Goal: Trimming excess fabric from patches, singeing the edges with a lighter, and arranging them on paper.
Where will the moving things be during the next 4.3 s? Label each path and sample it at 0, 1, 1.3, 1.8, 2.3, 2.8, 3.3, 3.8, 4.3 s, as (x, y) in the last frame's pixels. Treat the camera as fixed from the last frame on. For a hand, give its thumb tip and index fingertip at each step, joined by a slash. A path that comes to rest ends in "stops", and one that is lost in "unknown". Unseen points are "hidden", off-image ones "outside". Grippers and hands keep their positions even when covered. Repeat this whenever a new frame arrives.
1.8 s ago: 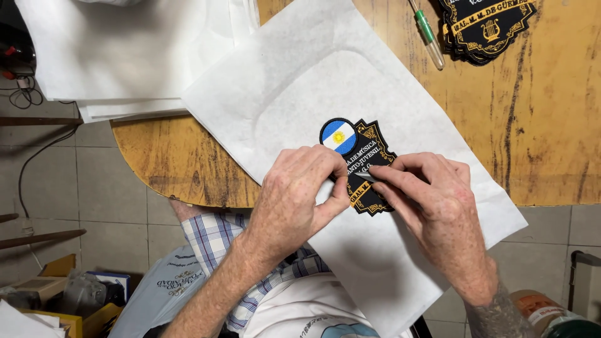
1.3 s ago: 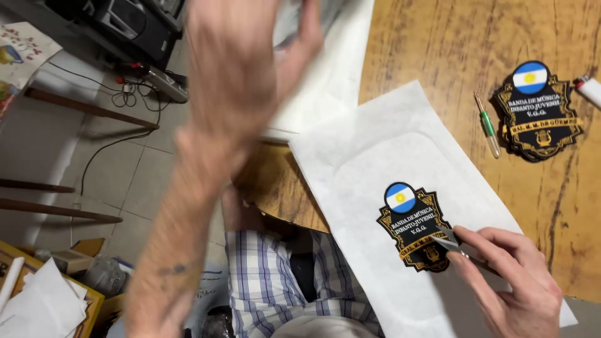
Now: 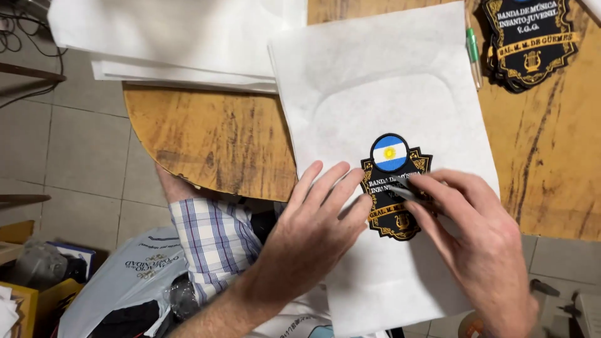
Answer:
metal thread snips: (415, 195) (398, 176) (418, 171) (442, 190) (436, 186) stops
left hand: (355, 207)/(361, 201) (338, 213)/(366, 191) (355, 215)/(365, 194) (385, 213)/(400, 201) (380, 211)/(409, 197) (382, 211)/(408, 197) (382, 210)/(408, 196) (382, 208)/(408, 197) (392, 208)/(391, 200)
right hand: (413, 205)/(416, 176) (393, 181)/(393, 156) (416, 180)/(422, 155) (432, 205)/(442, 174) (433, 195)/(433, 170) (432, 193)/(430, 168) (431, 193)/(429, 169) (438, 190)/(426, 176) (433, 201)/(433, 169)

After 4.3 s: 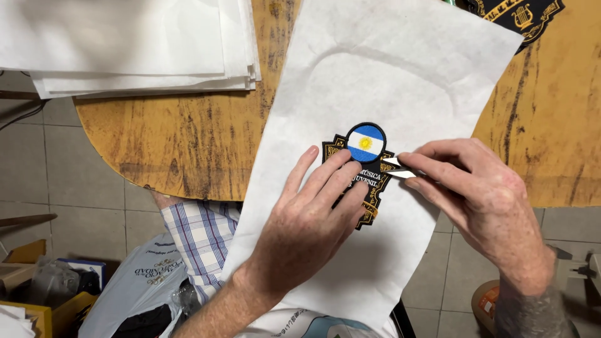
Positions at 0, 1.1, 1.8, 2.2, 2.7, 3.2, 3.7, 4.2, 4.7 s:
white backing sheet with embroidered patch: (364, 148) (355, 106) stops
metal thread snips: (411, 170) (415, 191) (413, 193) (413, 194) (412, 192) (423, 191) (409, 186) (408, 184) (406, 180)
left hand: (361, 200)/(359, 193) (362, 204)/(387, 181) (362, 208)/(384, 191) (364, 206)/(384, 190) (361, 207)/(384, 191) (353, 205)/(382, 193) (349, 203)/(380, 190) stops
right hand: (408, 187)/(405, 154) (405, 199)/(416, 170) (405, 196)/(411, 171) (406, 198)/(413, 171) (405, 197)/(409, 170) (410, 196)/(422, 167) (406, 191)/(406, 164) (402, 191)/(404, 163) (403, 183)/(404, 161)

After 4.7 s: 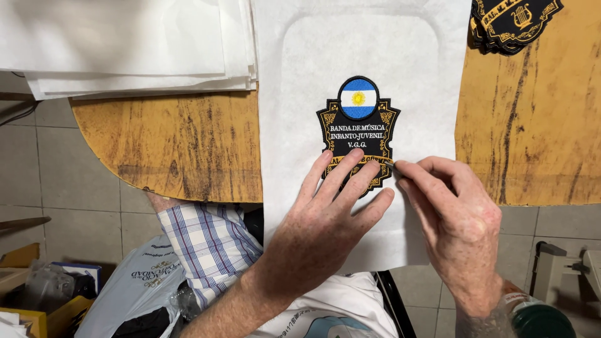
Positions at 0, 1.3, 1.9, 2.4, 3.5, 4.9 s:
white backing sheet with embroidered patch: (359, 103) (364, 90) (368, 93) (368, 93) (368, 95) (362, 93)
metal thread snips: (409, 178) (420, 178) (447, 179) (453, 188) (396, 178) (393, 183)
left hand: (351, 201)/(384, 188) (395, 159)/(391, 154) (362, 145)/(360, 134) unknown
right hand: (406, 182)/(407, 159) (416, 186)/(413, 160) (437, 186)/(443, 160) (445, 199)/(455, 162) (397, 189)/(390, 159) (393, 194)/(387, 163)

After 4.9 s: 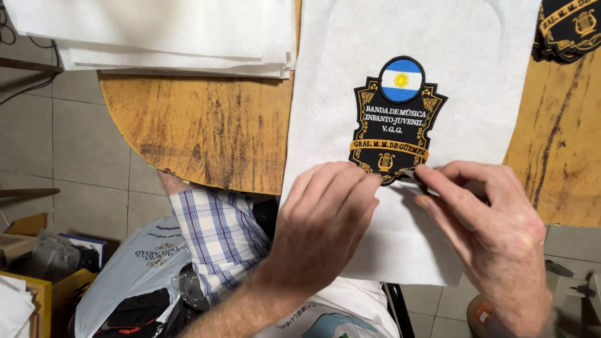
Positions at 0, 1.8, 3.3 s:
white backing sheet with embroidered patch: (401, 89) (416, 101) (416, 101)
metal thread snips: (423, 186) (461, 203) (445, 154)
right hand: (421, 198)/(419, 166) (453, 205)/(460, 174) (436, 164)/(449, 127)

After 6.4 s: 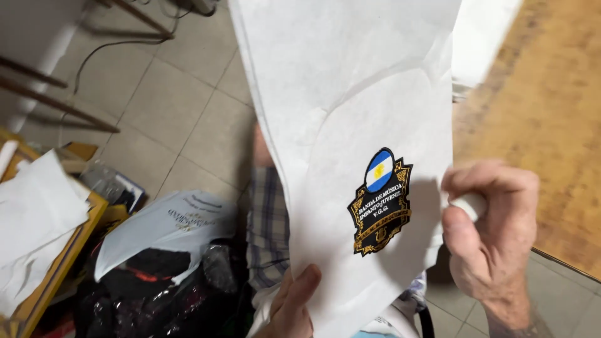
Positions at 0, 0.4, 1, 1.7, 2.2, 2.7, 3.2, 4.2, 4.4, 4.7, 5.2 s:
white backing sheet with embroidered patch: hidden hidden (322, 141) (314, 140) (316, 142) (319, 143) (277, 132) (259, 130) (259, 130) (259, 129) (254, 130)
white lighter: (468, 205) (340, 197) (323, 196) (403, 185) (359, 175) (393, 163) (366, 184) (307, 229) (302, 240) (310, 238) (354, 222)
right hand: (455, 204)/(475, 178) (348, 195)/(369, 201) (340, 200)/(352, 200) (395, 179)/(413, 176) (360, 180)/(372, 178) (355, 178)/(392, 123) (403, 176)/(418, 160) (326, 233)/(343, 243) (325, 242)/(339, 254) (334, 242)/(339, 249) (352, 214)/(379, 225)

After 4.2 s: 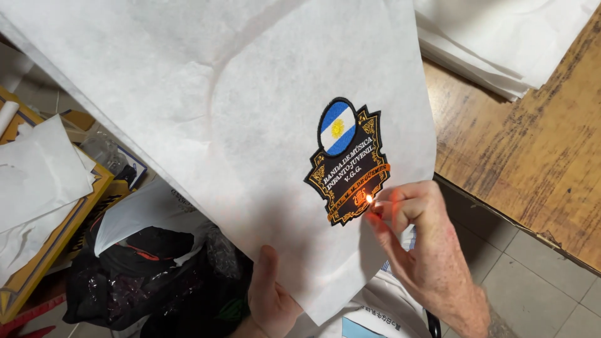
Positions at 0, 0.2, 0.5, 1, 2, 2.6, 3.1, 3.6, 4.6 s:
white backing sheet with embroidered patch: (296, 108) (295, 107) (292, 107) (286, 108) (292, 110) (300, 108) (423, 116) (507, 126) outside
white lighter: (391, 208) (381, 220) (382, 219) (430, 205) (412, 186) (424, 175) outside outside hidden
left hand: (265, 247)/(286, 221) (267, 249)/(287, 222) (266, 252)/(279, 229) (264, 253)/(277, 230) (275, 260)/(285, 240) (280, 258)/(290, 242) (325, 200)/(346, 175) (393, 183)/(429, 179) outside
right hand: (377, 218)/(399, 229) (372, 228)/(394, 240) (377, 229)/(389, 235) (404, 200)/(437, 213) (401, 198)/(420, 205) (415, 189)/(438, 190) outside outside outside

